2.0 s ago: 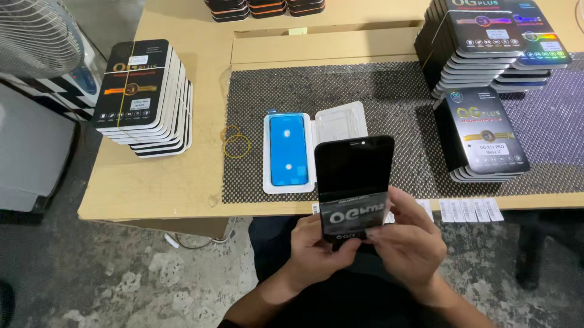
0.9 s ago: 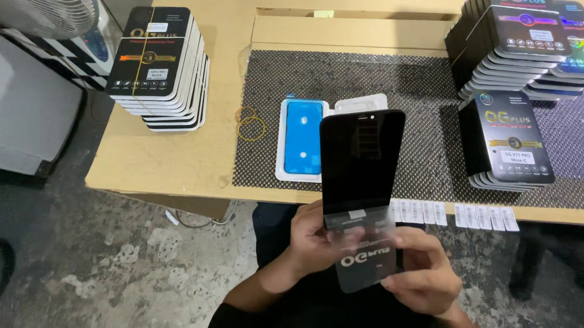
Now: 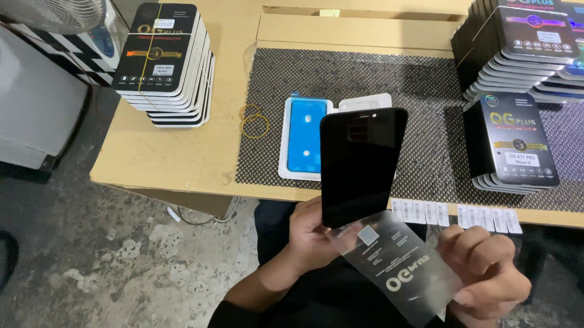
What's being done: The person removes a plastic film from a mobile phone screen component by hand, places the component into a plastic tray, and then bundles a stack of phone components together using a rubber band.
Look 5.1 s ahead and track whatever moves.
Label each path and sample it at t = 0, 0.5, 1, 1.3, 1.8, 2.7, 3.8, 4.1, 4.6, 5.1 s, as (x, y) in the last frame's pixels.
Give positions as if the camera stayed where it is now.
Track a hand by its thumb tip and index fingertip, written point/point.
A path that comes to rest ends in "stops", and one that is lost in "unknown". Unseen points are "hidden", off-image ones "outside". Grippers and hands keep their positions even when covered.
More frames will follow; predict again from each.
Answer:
black phone screen component: (362, 169) (374, 178) (397, 179) (408, 168) (432, 125) (441, 173) (436, 160) (439, 164) (435, 174) (422, 170)
clear OG Plus printed plastic film: (396, 268) (413, 264) (407, 244) (404, 236) (413, 201) (422, 260) (419, 242) (405, 248) (402, 249) (422, 173)
left hand: (363, 226)/(345, 228) (355, 222)/(338, 226) (344, 218)/(354, 193) (337, 193)/(349, 148) (351, 152)/(339, 94) (353, 223)/(330, 162) (351, 200)/(330, 153) (341, 189)/(319, 139) (351, 185)/(328, 110) (347, 167)/(360, 136)
right hand: (452, 289)/(457, 294) (496, 287)/(494, 278) (481, 229)/(480, 245) (483, 242)/(477, 242) (492, 220)/(478, 219) (519, 239)/(507, 245) (506, 225)/(495, 236) (500, 249)/(489, 256) (495, 274)/(485, 264) (504, 211)/(510, 209)

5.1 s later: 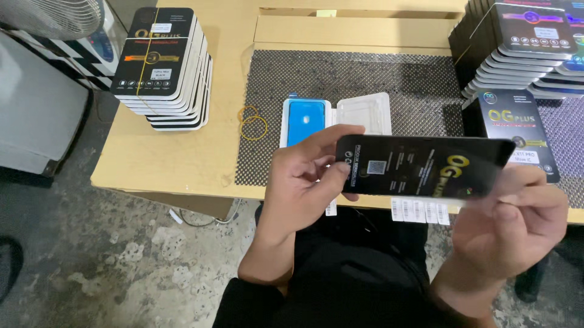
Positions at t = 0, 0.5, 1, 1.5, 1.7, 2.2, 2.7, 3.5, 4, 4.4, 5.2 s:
black phone screen component: (422, 166) (413, 161) (410, 171) (408, 174) (409, 176) (420, 173) (420, 174) (410, 171) (402, 150) (402, 150) (387, 139)
clear OG Plus printed plastic film: (422, 169) (413, 163) (412, 175) (408, 175) (409, 177) (422, 163) (423, 158) (412, 153) (405, 152) (405, 154) (392, 143)
left hand: (346, 165)/(359, 133) (347, 149)/(357, 129) (348, 153)/(360, 134) (346, 149)/(358, 132) (347, 152)/(359, 134) (359, 156)/(371, 145) (359, 152)/(371, 146) (341, 142)/(353, 133) (336, 139)/(346, 125) (337, 137)/(347, 123) (330, 131)/(339, 117)
right hand: (506, 206)/(512, 205) (496, 189)/(518, 190) (492, 192)/(504, 195) (472, 203)/(486, 205) (476, 205)/(487, 206) (509, 174)/(514, 176) (513, 146)/(518, 154) (502, 144)/(511, 149) (492, 151)/(495, 158) (486, 164)/(492, 175) (485, 164)/(495, 171)

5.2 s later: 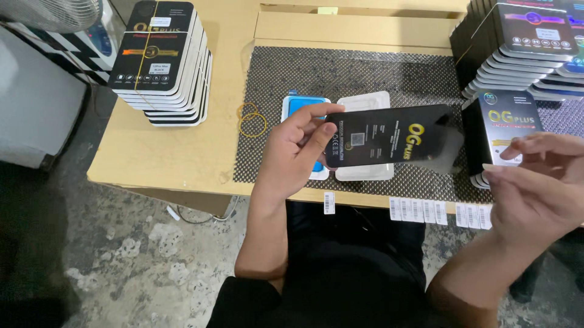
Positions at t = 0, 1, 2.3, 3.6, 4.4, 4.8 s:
black phone screen component: (390, 136) (394, 107) (436, 96) (413, 76) (415, 113) (395, 134)
clear OG Plus printed plastic film: (394, 139) (395, 107) (436, 96) (413, 76) (415, 113) (395, 134)
left hand: (332, 126)/(341, 112) (343, 128)/(340, 87) (378, 142)/(368, 110) (377, 139)/(354, 117) (395, 160)/(373, 122) (385, 154)/(379, 134)
right hand: (486, 162)/(497, 170) (388, 194)/(392, 140) (412, 128)/(413, 142) (395, 139)/(402, 124) (420, 144)/(419, 128) (400, 165)/(401, 148)

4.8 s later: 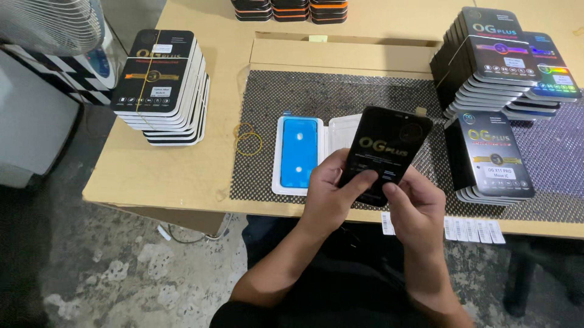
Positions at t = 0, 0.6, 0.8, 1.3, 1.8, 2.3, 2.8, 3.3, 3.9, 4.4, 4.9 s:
black phone screen component: (383, 157) (381, 153) (377, 156) (375, 159) (385, 161) (382, 163) (388, 161) (393, 158) (406, 167) (407, 173) (402, 180)
clear OG Plus printed plastic film: (383, 157) (381, 153) (377, 156) (375, 159) (385, 161) (382, 163) (388, 161) (393, 158) (406, 167) (407, 173) (402, 180)
left hand: (375, 176)/(368, 158) (377, 169)/(369, 147) (363, 160)/(362, 149) (338, 153)/(359, 154) (362, 164)/(371, 155) (356, 163)/(365, 147) (362, 167)/(377, 148) (370, 175)/(380, 153) (381, 183)/(389, 157) (379, 189)/(391, 164) (383, 179)/(392, 173)
right hand: (389, 185)/(389, 170) (382, 180)/(381, 166) (377, 182)/(376, 169) (379, 185)/(379, 168) (390, 188)/(394, 165) (389, 189)/(392, 171) (393, 183)/(395, 160) (375, 177)/(403, 131) (401, 157)/(399, 156) (466, 131)/(381, 135) (417, 165)/(410, 147)

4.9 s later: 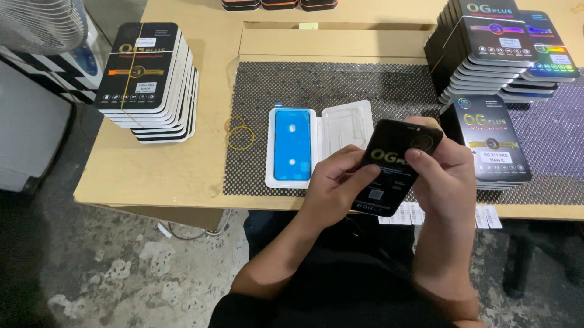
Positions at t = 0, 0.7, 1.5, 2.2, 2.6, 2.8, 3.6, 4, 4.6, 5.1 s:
black phone screen component: (394, 168) (398, 168) (341, 135) (352, 170) (376, 192) (378, 206) (386, 224) (385, 208) (388, 198) (386, 196)
left hand: (375, 167)/(384, 160) (373, 172)/(385, 155) (352, 157)/(346, 118) (337, 184)/(352, 161) (358, 211)/(377, 174) (357, 213)/(380, 185) (365, 220)/(388, 199) (389, 232)/(363, 148) (351, 197)/(331, 141) (358, 190)/(340, 137)
right hand: (410, 151)/(402, 133) (419, 144)/(410, 140) (336, 181)/(347, 142) (366, 190)/(368, 165) (377, 206)/(374, 180) (382, 224)/(378, 196) (393, 242)/(389, 212) (391, 225)/(390, 202) (393, 215)/(395, 187) (390, 212)/(389, 178)

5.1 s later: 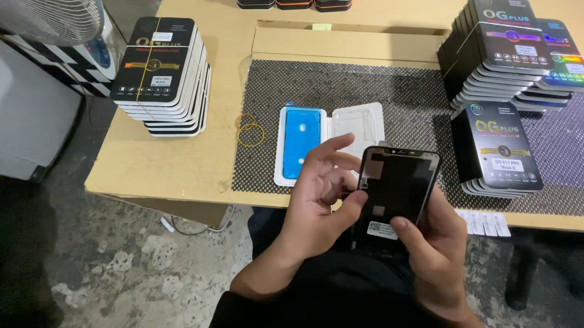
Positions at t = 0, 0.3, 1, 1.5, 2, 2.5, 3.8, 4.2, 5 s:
black phone screen component: (393, 200) (393, 200) (405, 208) (405, 208) (403, 209) (401, 207) (329, 159) (334, 165) (372, 203)
small white barcode sticker: (322, 212) (322, 212) (322, 212) (322, 212) (322, 212) (322, 212) (322, 212) (343, 205) (395, 187)
left hand: (365, 193)/(350, 139) (363, 191)/(354, 137) (359, 197)/(357, 146) (351, 194)/(359, 144) (376, 205)/(364, 145) (372, 201)/(357, 147) (327, 175)/(318, 134) (328, 183)/(325, 138) (360, 224)/(366, 174)
right hand: (396, 216)/(396, 183) (396, 217)/(396, 194) (409, 222)/(408, 197) (412, 224)/(410, 196) (410, 224)/(407, 197) (407, 225)/(408, 196) (341, 244)/(329, 219) (339, 242)/(326, 220) (387, 191)/(405, 174)

